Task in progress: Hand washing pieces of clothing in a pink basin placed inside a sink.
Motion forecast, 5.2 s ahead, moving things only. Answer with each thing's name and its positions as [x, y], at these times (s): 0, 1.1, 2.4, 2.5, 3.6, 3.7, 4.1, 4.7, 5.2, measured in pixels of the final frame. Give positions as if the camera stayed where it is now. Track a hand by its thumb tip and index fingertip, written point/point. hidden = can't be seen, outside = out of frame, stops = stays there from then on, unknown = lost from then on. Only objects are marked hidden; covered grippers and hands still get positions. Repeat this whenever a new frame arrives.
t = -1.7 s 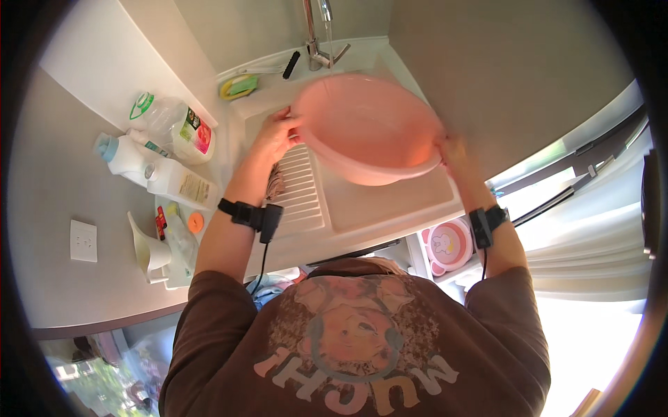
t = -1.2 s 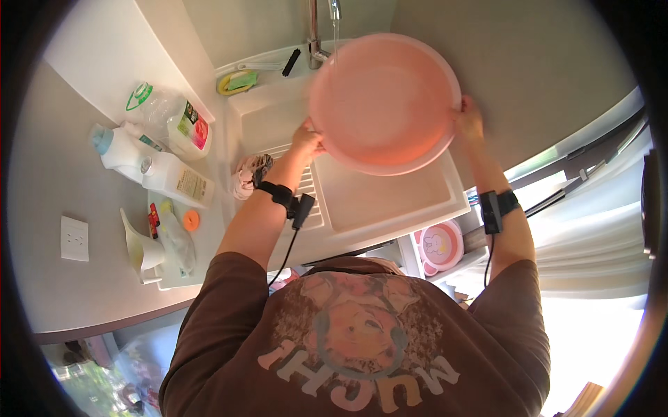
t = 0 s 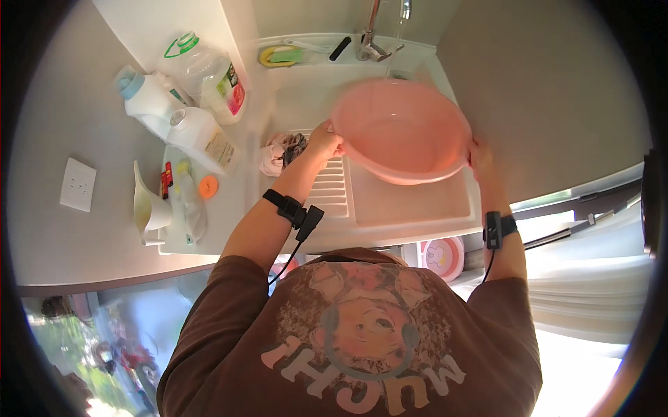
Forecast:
pink plastic basin: [402, 131] [398, 138] [402, 137] [399, 136] [400, 136] [401, 137] [402, 137] [401, 140] [398, 151]
white underwear: [273, 154] [283, 139] [376, 151] [376, 151] [376, 151] [376, 151] [376, 151] [381, 159] [387, 168]
left hand: [344, 138]/[341, 125] [276, 132]/[266, 125] [362, 192]/[364, 173] [361, 191]/[363, 172] [362, 191]/[363, 172] [363, 191]/[363, 173] [362, 189]/[364, 170] [376, 168]/[382, 152] [382, 172]/[384, 152]
right hand: [467, 138]/[463, 138] [448, 167]/[463, 149] [407, 65]/[398, 44] [408, 67]/[397, 49] [405, 60]/[399, 51] [405, 62]/[399, 52] [426, 101]/[422, 86] [419, 184]/[420, 182] [393, 180]/[399, 163]

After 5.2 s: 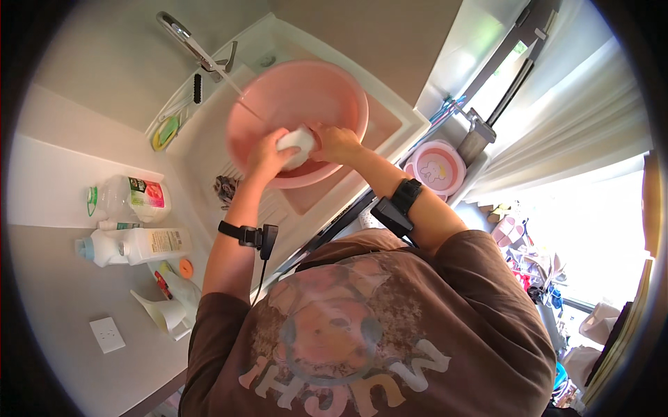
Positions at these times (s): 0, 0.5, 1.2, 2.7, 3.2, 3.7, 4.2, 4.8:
white underwear: [297, 146] [303, 136] [300, 135] [298, 125] [306, 143] [294, 135] [295, 136] [301, 149]
left hand: [297, 152]/[287, 135] [307, 145]/[290, 131] [268, 123]/[266, 120] [276, 155]/[275, 156] [276, 148]/[276, 147] stops
right hand: [314, 150]/[310, 131] [318, 131]/[317, 129] [321, 100]/[320, 106] [305, 158]/[282, 134] [296, 138]/[292, 138] [311, 142]/[292, 119] [325, 157]/[310, 125] [303, 145]/[307, 145]

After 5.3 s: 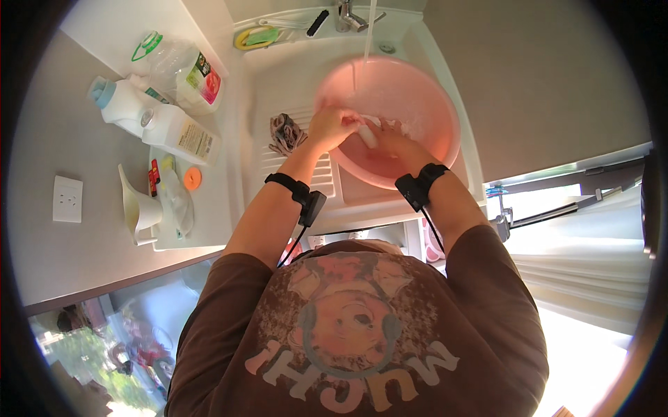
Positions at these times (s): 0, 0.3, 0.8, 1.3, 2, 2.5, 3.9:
white underwear: [369, 132] [371, 140] [381, 127] [382, 127] [392, 139] [380, 128] [375, 148]
right hand: [370, 155]/[369, 121] [369, 130]/[372, 129] [373, 136]/[383, 114] [390, 140]/[395, 120] [407, 120]/[404, 111] [390, 152]/[381, 129] [384, 134]/[389, 130]

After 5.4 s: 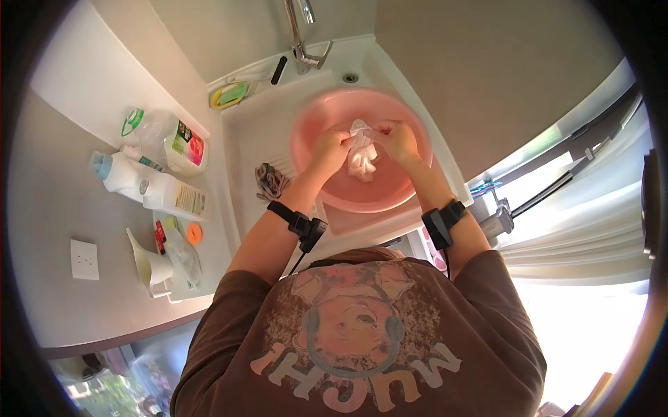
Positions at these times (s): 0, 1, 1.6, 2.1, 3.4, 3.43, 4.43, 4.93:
white underwear: [361, 150] [363, 130] [362, 146] [360, 152] [365, 150] [365, 148] stops
left hand: [354, 141]/[350, 143] [318, 111]/[320, 101] [328, 146]/[331, 128] [353, 168]/[351, 142] [371, 144]/[364, 139] [368, 142]/[365, 138] [349, 121]/[338, 118] [351, 182]/[356, 149]
right hand: [368, 135]/[371, 134] [407, 113]/[404, 106] [387, 150]/[387, 132] [371, 176]/[358, 140] [371, 131]/[360, 136] [374, 129]/[360, 134] [378, 134]/[385, 130] [382, 176]/[376, 153]

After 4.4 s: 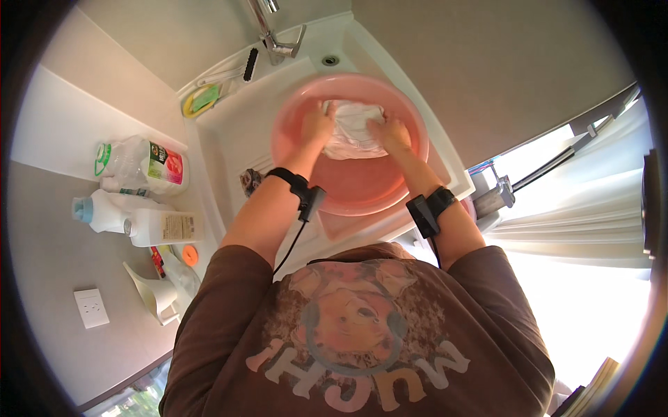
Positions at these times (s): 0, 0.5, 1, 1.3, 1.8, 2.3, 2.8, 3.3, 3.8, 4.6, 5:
white underwear: [353, 129] [352, 131] [355, 146] [353, 129] [365, 134] [371, 122] [359, 136] [358, 131] [366, 145] [370, 134] [370, 128]
left hand: [333, 111]/[321, 108] [343, 175]/[345, 137] [334, 148]/[338, 139] [339, 147]/[335, 130] [357, 124]/[359, 121] [390, 127]/[379, 134] [347, 111]/[340, 114] [350, 156]/[355, 133] [362, 130]/[363, 130] [362, 139]/[367, 119] [361, 134]/[361, 116]
right hand: [366, 121]/[374, 115] [375, 164]/[366, 140] [374, 153]/[374, 139] [373, 155]/[369, 130] [380, 117]/[359, 122] [383, 114]/[365, 118] [373, 118]/[370, 122] [372, 153]/[369, 133] [369, 122]/[356, 130] [393, 113]/[382, 117] [378, 111]/[370, 110]

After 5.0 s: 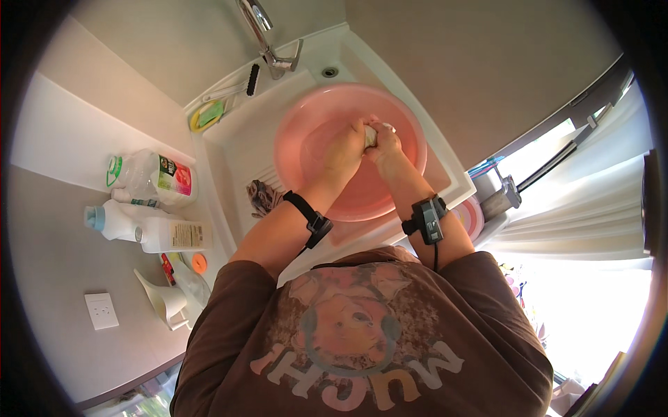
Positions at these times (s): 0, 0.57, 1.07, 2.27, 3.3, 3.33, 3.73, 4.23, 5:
white underwear: [371, 137] [373, 144] [362, 140] [260, 236] hidden hidden hidden [245, 229] [245, 229]
grey-brown underwear: [263, 197] [263, 197] [263, 197] [259, 202] [341, 127] [340, 127] [344, 147] [351, 152] [348, 170]
left hand: [362, 142]/[361, 125] [374, 156]/[369, 155] [367, 158]/[365, 156] [253, 228]/[238, 222] [317, 109]/[309, 104] [314, 110]/[306, 106] [324, 155]/[320, 137] [320, 141]/[320, 133] [337, 137]/[332, 140]
right hand: [379, 119]/[370, 119] [389, 116]/[384, 121] [367, 112]/[365, 113] [265, 193]/[262, 183] [388, 97]/[391, 92] [391, 92]/[395, 87] [374, 160]/[370, 144] [330, 180]/[324, 147] [351, 158]/[355, 149]

